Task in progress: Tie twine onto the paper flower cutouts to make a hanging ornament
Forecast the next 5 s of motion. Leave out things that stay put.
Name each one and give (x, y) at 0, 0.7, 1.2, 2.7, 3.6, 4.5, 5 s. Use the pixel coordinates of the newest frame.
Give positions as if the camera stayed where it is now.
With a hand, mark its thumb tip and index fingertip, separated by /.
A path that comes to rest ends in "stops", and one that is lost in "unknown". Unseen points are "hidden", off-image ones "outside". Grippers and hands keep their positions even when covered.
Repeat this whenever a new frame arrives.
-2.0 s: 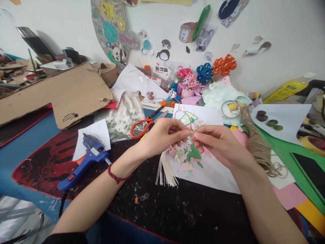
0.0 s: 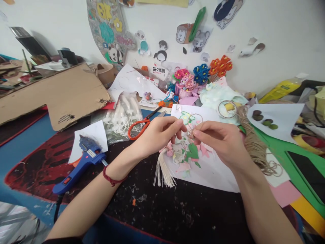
short piece of twine: (190, 126) (190, 136) (192, 133) (196, 139) (197, 128) (197, 131) (196, 131)
left hand: (186, 122)/(187, 135) (198, 138)/(190, 142) (192, 135)/(188, 141) (197, 144)/(194, 154) (195, 139)/(189, 141) (205, 136)/(191, 144) (204, 138)/(193, 141)
right hand: (194, 134)/(196, 140) (190, 141)/(192, 146) (191, 138)/(194, 143) (194, 140)/(195, 143) (193, 138)/(191, 137) (197, 135)/(203, 142) (195, 137)/(199, 141)

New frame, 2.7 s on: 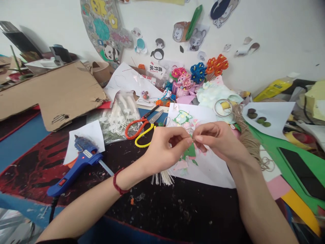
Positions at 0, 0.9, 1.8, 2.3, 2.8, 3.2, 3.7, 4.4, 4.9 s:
short piece of twine: (192, 137) (194, 126) (194, 130) (193, 129) (189, 129) (188, 126) (188, 126) (179, 132) (179, 128)
left hand: (194, 142)/(191, 152) (191, 137)/(186, 140) (202, 135)/(188, 143) (200, 136)/(190, 139) (191, 133)/(187, 133) (191, 131)/(186, 131) (192, 128)/(186, 129) (177, 117)/(176, 126) (173, 112)/(173, 120)
right hand: (190, 139)/(192, 142) (190, 136)/(188, 136) (194, 134)/(199, 140) (192, 135)/(196, 139) (191, 135)/(191, 138) (189, 135)/(189, 137) (185, 136)/(182, 138) (181, 144)/(184, 148) (182, 143)/(187, 150)

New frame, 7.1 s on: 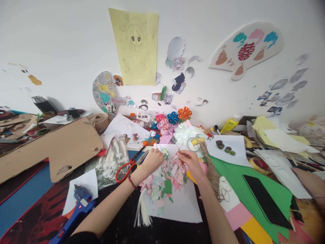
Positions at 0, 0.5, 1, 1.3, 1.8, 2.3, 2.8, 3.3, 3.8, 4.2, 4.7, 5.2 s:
short piece of twine: (166, 156) hidden hidden hidden (169, 155) (172, 155) (171, 156) (171, 154) (171, 153) (163, 159) (155, 160) (154, 164)
green-edged cartoon paper cutout: (165, 155) (165, 155) (163, 148) (162, 144) (170, 162) (173, 163) (171, 164) (171, 164) (169, 167) (163, 175) (158, 176) (160, 176)

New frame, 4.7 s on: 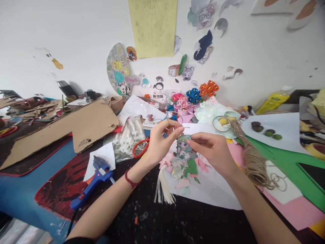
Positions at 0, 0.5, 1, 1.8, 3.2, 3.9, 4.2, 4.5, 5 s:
short piece of twine: (179, 126) (179, 129) (181, 132) (187, 137) (182, 129) (183, 139) (180, 141) (182, 144) (178, 145)
green-edged cartoon paper cutout: (183, 147) (186, 146) (186, 146) (189, 149) (191, 145) (188, 149) (188, 154) (190, 157) (188, 158)
left hand: (184, 129)/(182, 129) (184, 131)/(183, 129) (187, 133)/(186, 133) (190, 140)/(189, 138) (185, 133)/(186, 132) (181, 138)/(182, 139) (180, 140)/(181, 141) (183, 142)/(185, 146) (181, 148)/(182, 147)
right hand: (187, 143)/(189, 142) (189, 141)/(190, 141) (192, 142)/(193, 141) (195, 145)/(195, 144) (195, 141)/(194, 141) (189, 143)/(188, 145) (188, 145)/(186, 150) (187, 147)/(185, 151) (186, 148)/(184, 152)

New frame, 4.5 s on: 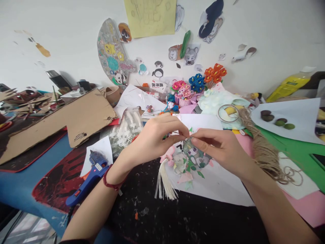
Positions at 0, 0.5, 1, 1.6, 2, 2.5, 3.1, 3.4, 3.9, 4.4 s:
green-edged cartoon paper cutout: (194, 152) (192, 153) (191, 148) (195, 143) (204, 142) (212, 144) (207, 141) (203, 141) (207, 139) (204, 141)
left hand: (186, 135)/(189, 139) (184, 141)/(186, 140) (184, 137)/(185, 139) (185, 135)/(187, 137) (189, 133)/(191, 137) (195, 137)/(197, 135) (194, 135)/(196, 135) (193, 132)/(194, 134) (194, 130)/(195, 133) (190, 143)/(198, 139)
right hand: (191, 140)/(188, 144) (190, 141)/(187, 145) (191, 139)/(190, 142) (194, 139)/(193, 140) (199, 138)/(197, 140) (202, 137)/(205, 140) (201, 138)/(201, 137) (201, 138)/(200, 138) (204, 137)/(200, 136) (209, 143)/(204, 142)

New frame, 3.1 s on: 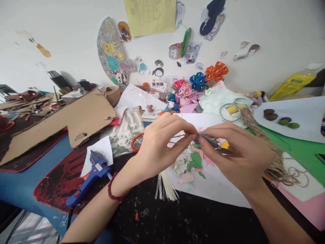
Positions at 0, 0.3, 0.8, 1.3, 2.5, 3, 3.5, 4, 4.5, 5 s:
green-edged cartoon paper cutout: (209, 142) (204, 142) (209, 140) (205, 141) (213, 152) (207, 152) (204, 145) (210, 140) (241, 114) (218, 125)
scissors with red and yellow handles: (138, 142) (138, 142) (138, 142) (138, 142) (138, 142) (138, 142) (138, 142) (138, 142) (156, 133) (154, 135)
left hand: (195, 135)/(196, 136) (194, 132)/(195, 134) (194, 131)/(196, 133) (190, 143)/(199, 139) (192, 156)/(196, 151) (192, 153)/(195, 148) (191, 153)/(196, 149) (175, 125)/(179, 125) (149, 127)/(153, 124) (151, 142)/(147, 142)
right hand: (202, 138)/(202, 138) (202, 138)/(201, 138) (205, 137)/(201, 136) (211, 144)/(205, 142) (211, 149)/(204, 144) (204, 147)/(201, 146) (202, 140)/(194, 135) (208, 135)/(211, 133) (244, 107)/(243, 109) (219, 121)/(222, 125)

